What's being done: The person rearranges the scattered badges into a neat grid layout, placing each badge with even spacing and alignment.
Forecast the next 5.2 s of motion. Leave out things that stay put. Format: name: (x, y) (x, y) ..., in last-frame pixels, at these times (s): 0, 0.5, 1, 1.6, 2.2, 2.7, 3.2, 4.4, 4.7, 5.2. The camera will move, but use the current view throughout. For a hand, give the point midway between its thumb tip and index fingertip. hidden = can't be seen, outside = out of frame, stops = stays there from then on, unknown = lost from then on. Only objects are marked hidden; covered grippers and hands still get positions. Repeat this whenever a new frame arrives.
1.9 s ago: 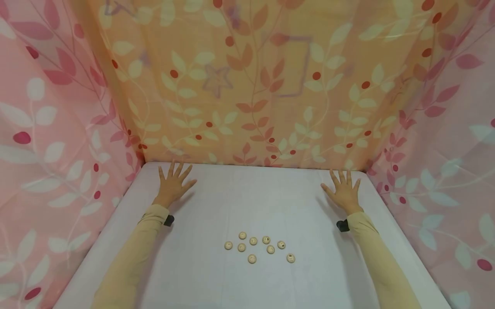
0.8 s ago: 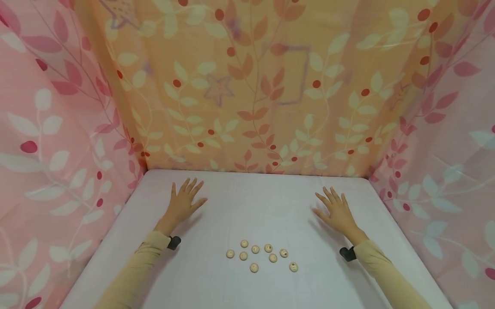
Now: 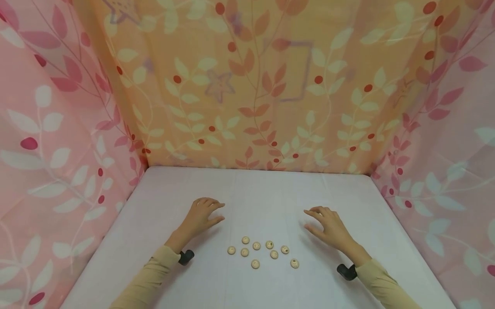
round wooden badge: (231, 251) (231, 251) (231, 251) (231, 250) (230, 250) (231, 239) (232, 223) (231, 202) (232, 200) (232, 199)
left hand: (222, 213) (229, 230) (232, 246) (232, 253) (231, 254) (231, 242) (232, 226) (231, 203) stops
right hand: (305, 221) (298, 240) (294, 256) (294, 268) stops

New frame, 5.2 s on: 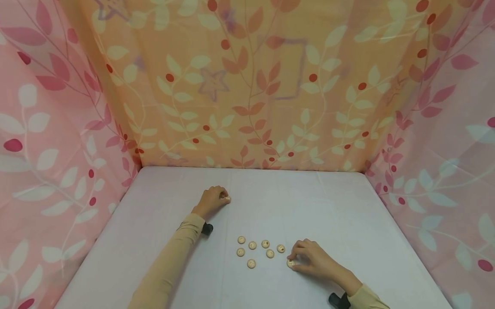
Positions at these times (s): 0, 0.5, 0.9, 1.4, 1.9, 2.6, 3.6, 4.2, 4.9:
round wooden badge: (241, 239) (241, 239) (241, 239) (241, 239) (241, 239) (241, 239) (241, 240) (239, 236) (226, 223)
left hand: (227, 199) (227, 200) (228, 203) (230, 209) (236, 220) (239, 234) (242, 242) (238, 239) (226, 224)

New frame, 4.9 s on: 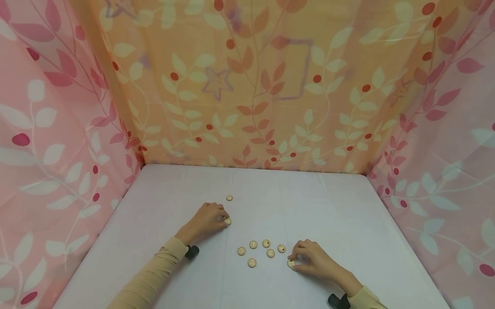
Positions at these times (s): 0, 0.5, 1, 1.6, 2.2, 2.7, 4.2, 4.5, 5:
round wooden badge: (227, 221) (220, 211) (216, 205) (213, 198) stops
left hand: (227, 223) (220, 213) (215, 206) (211, 200) (212, 199) (211, 199) (230, 226) (235, 235) (241, 249)

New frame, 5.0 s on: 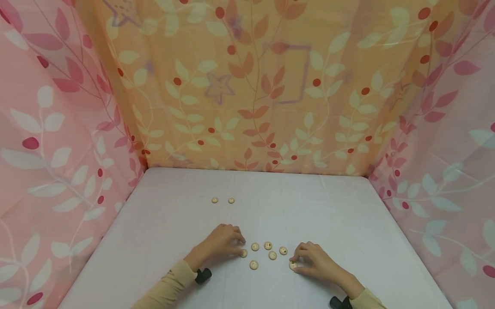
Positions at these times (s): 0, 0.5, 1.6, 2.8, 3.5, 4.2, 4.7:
round wooden badge: (244, 253) (243, 253) (230, 235) (206, 210) (198, 200) stops
left hand: (243, 250) (244, 257) (230, 238) (206, 212) (196, 201) stops

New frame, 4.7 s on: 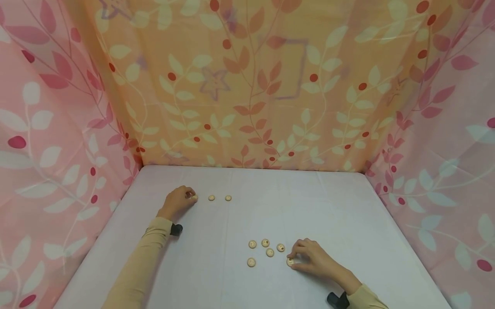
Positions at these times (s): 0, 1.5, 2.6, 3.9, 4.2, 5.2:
round wooden badge: (251, 262) (251, 262) (251, 262) (251, 264) (251, 263) (242, 252)
left hand: (193, 198) (216, 217) (240, 239) (251, 267) (251, 267) (242, 255)

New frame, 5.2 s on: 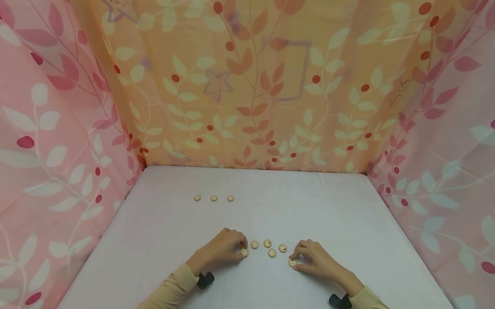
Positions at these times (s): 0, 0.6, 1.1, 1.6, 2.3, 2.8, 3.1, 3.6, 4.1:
round wooden badge: (244, 252) (234, 238) (230, 227) (228, 217) (228, 213) stops
left hand: (244, 255) (234, 240) (229, 229) (227, 219) (227, 215) (226, 215) (228, 217) (238, 224) (249, 235)

